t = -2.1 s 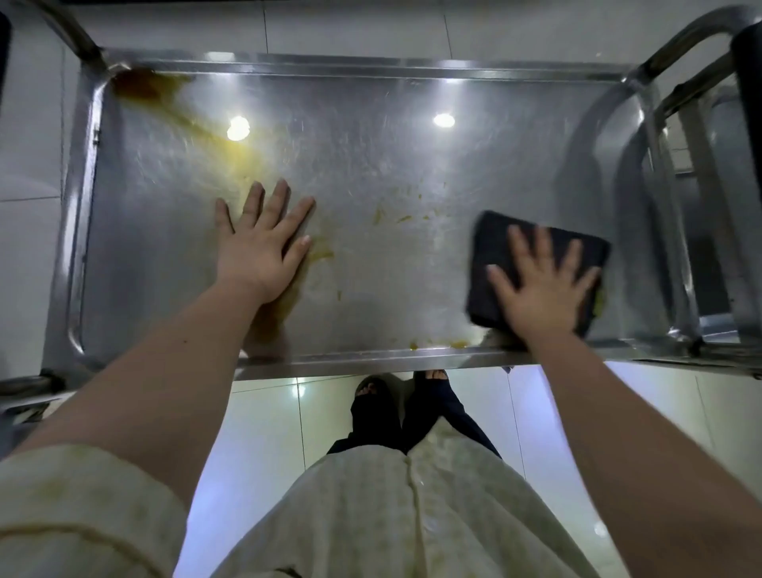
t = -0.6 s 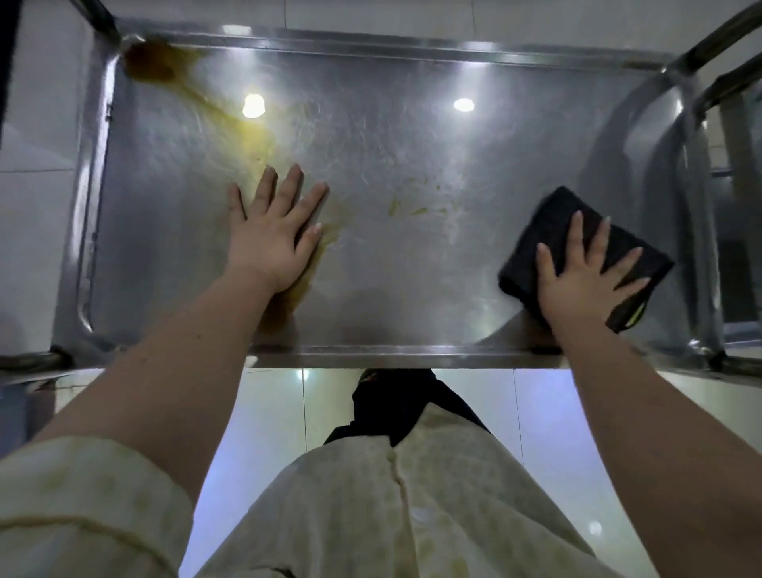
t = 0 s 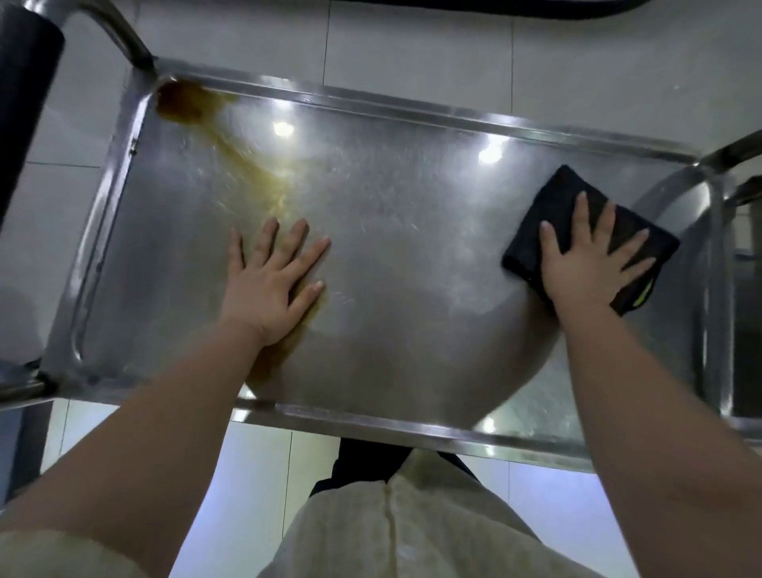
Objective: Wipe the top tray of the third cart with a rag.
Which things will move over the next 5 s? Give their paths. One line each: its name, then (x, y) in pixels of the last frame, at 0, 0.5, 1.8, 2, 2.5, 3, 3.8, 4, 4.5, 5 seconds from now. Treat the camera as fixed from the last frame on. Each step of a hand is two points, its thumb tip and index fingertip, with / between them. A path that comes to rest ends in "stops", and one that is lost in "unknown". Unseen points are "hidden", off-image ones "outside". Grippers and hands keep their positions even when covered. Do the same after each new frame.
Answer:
dark folded rag with yellow edge: (591, 242) (445, 195) (412, 144) (421, 217) (422, 187) (404, 345) (493, 265) (519, 173) (529, 286) (495, 325)
left hand: (319, 280)/(323, 238) (316, 276)/(317, 235) (318, 264)/(320, 221) (316, 267)/(319, 223) (318, 268)/(320, 223) (316, 266)/(319, 220) (317, 271)/(319, 227) (323, 267)/(325, 223) stops
right hand: (548, 223)/(584, 201) (398, 197)/(415, 155) (361, 133)/(390, 100) (372, 207)/(402, 172) (375, 172)/(404, 139) (362, 333)/(382, 291) (450, 253)/(473, 213) (475, 160)/(503, 133) (486, 274)/(512, 236) (449, 319)/(474, 280)

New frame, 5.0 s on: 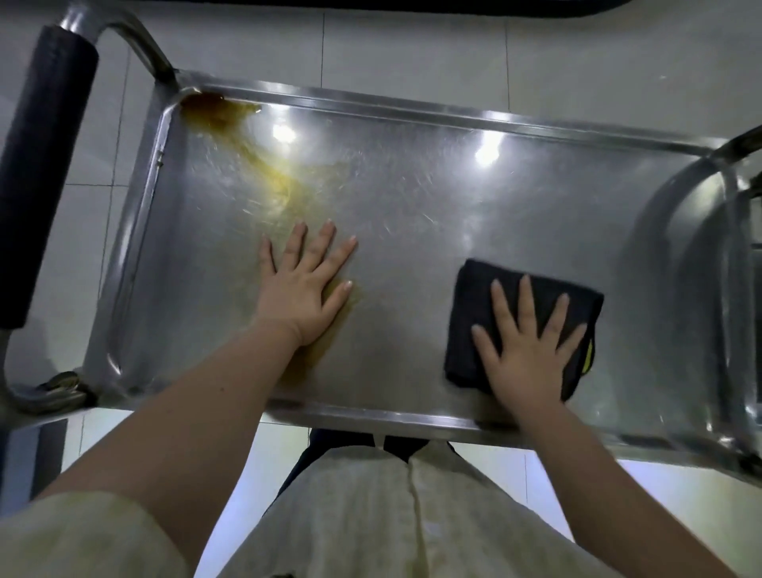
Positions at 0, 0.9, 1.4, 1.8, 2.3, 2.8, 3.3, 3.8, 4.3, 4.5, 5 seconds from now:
dark folded rag with yellow edge: (524, 330) (354, 345) (329, 329) (172, 336) (191, 362) (144, 375) (144, 417) (235, 335) (244, 358) (259, 326) (295, 301)
left hand: (347, 279)/(348, 235) (406, 348)/(388, 297) (385, 335)/(368, 283) (230, 325)/(205, 277) (256, 352)/(225, 301) (209, 358)/(178, 311) (210, 395)/(176, 351) (295, 326)/(269, 277) (306, 359)/(288, 308) (319, 317)/(298, 269) (352, 308)/(336, 257)
right hand: (478, 326)/(499, 286) (430, 327)/(440, 291) (409, 333)/(422, 293) (408, 332)/(418, 292) (408, 334)/(418, 294) (399, 332)/(413, 293) (389, 332)/(405, 289) (380, 281)/(398, 243) (384, 280)/(402, 242) (387, 281)/(404, 243) (398, 266)/(411, 230)

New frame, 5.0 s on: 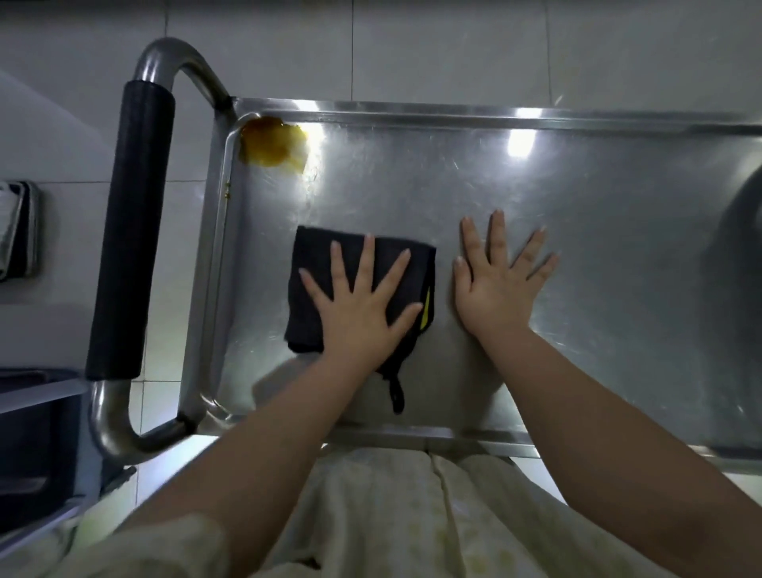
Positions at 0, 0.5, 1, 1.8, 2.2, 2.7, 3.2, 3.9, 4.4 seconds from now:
dark folded rag with yellow edge: (361, 294) (363, 325) (417, 184) (380, 216) (343, 289) (280, 176) (297, 255) (291, 156) (291, 128)
left hand: (417, 300)/(399, 249) (422, 324)/(401, 274) (476, 189)/(458, 142) (434, 219)/(414, 169) (397, 295)/(378, 243) (332, 182)/(319, 133) (350, 253)/(329, 206) (344, 151)/(324, 103) (344, 127)/(325, 77)
right hand: (461, 257)/(473, 219) (490, 199)/(505, 161) (501, 190)/(511, 155) (497, 195)/(509, 157) (408, 182)/(419, 145) (410, 186)/(421, 147) (411, 189)/(422, 150) (413, 180)/(423, 142) (412, 179)/(422, 140)

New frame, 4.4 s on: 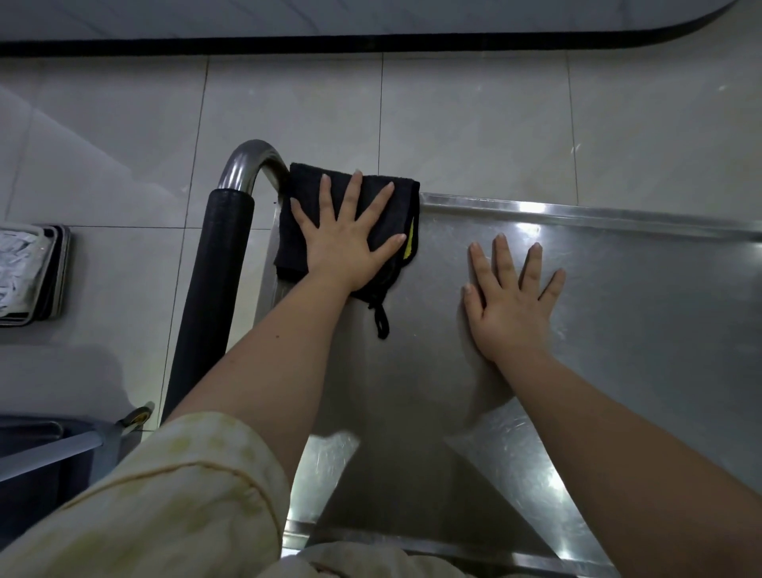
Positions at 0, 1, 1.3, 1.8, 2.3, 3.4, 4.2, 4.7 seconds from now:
dark folded rag with yellow edge: (348, 230) (407, 241) (314, 249) (372, 271) (385, 273) (500, 263) (521, 331) (363, 405)
left hand: (402, 231)/(385, 182) (464, 254)/(446, 201) (369, 246)/(341, 199) (428, 270)/(404, 221) (440, 272)/(408, 222) (566, 280)/(539, 225) (582, 355)/(557, 295) (426, 391)/(385, 343)
right hand: (470, 284)/(481, 244) (476, 290)/(499, 252) (478, 292)/(492, 251) (600, 307)/(622, 268) (600, 307)/(620, 267) (602, 303)/(618, 266) (609, 303)/(619, 267) (609, 305)/(620, 268)

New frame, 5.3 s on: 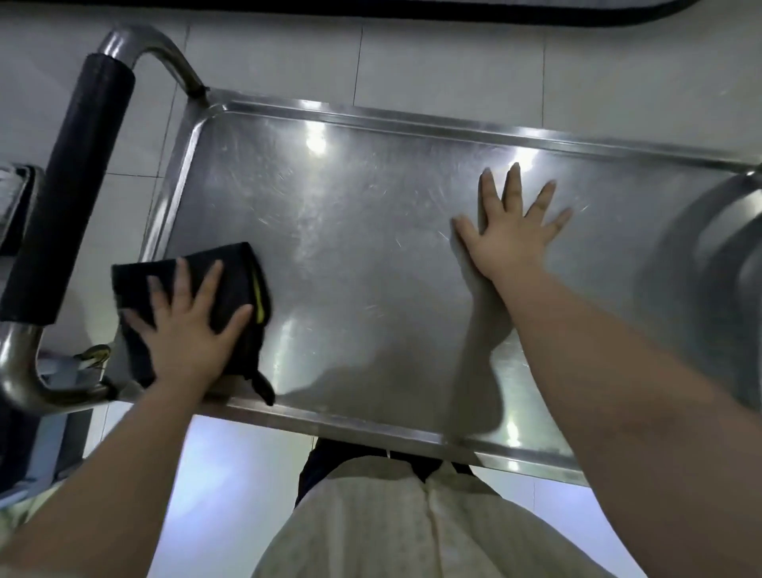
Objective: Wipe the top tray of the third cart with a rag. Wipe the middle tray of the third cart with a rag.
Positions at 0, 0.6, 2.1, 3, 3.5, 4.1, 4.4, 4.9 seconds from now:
dark folded rag with yellow edge: (190, 315) (349, 345) (521, 365) (527, 393) outside (429, 562) (495, 430) (513, 380)
left hand: (250, 306)/(220, 267) (404, 370)/(381, 306) (589, 405)/(562, 334) (500, 334)/(494, 316) outside (401, 536)/(411, 521) (472, 414)/(475, 402) (471, 346)/(471, 325)
right hand: (459, 216)/(490, 175) (463, 217)/(496, 176) (511, 206)/(508, 181) (592, 356)/(579, 342) outside (471, 568)/(463, 552) (533, 421)/(532, 405) (483, 378)/(494, 351)

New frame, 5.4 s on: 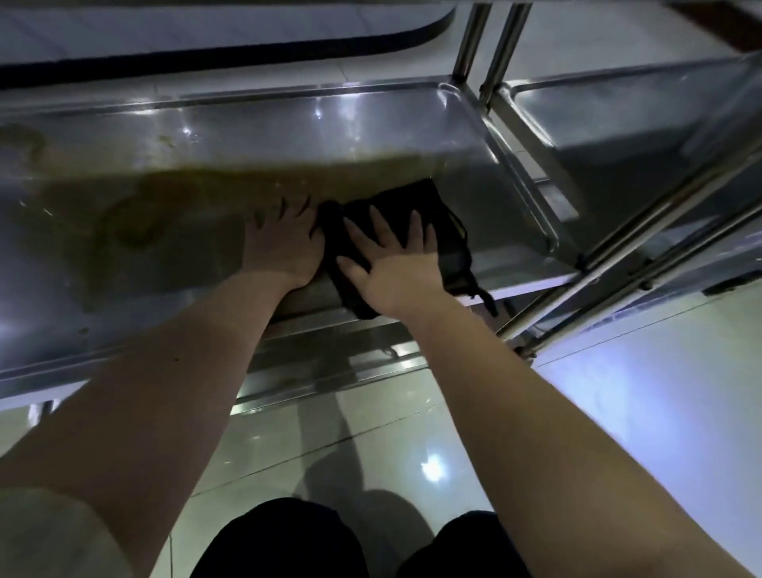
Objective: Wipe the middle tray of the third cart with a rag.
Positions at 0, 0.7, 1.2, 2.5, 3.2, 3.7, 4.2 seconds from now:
dark folded rag with yellow edge: (395, 247) (479, 240) (511, 234) (505, 232) (468, 215) (428, 152) (445, 145)
left hand: (321, 222)/(322, 192) (322, 222)/(323, 191) (323, 228)/(323, 196) (319, 201)/(318, 176) (318, 201)/(317, 173) (306, 197)/(303, 164) (299, 195)/(289, 166)
right hand: (343, 258)/(350, 218) (431, 244)/(451, 208) (461, 234)/(480, 202) (454, 229)/(472, 201) (422, 217)/(433, 183) (375, 151)/(390, 124) (393, 141)/(412, 121)

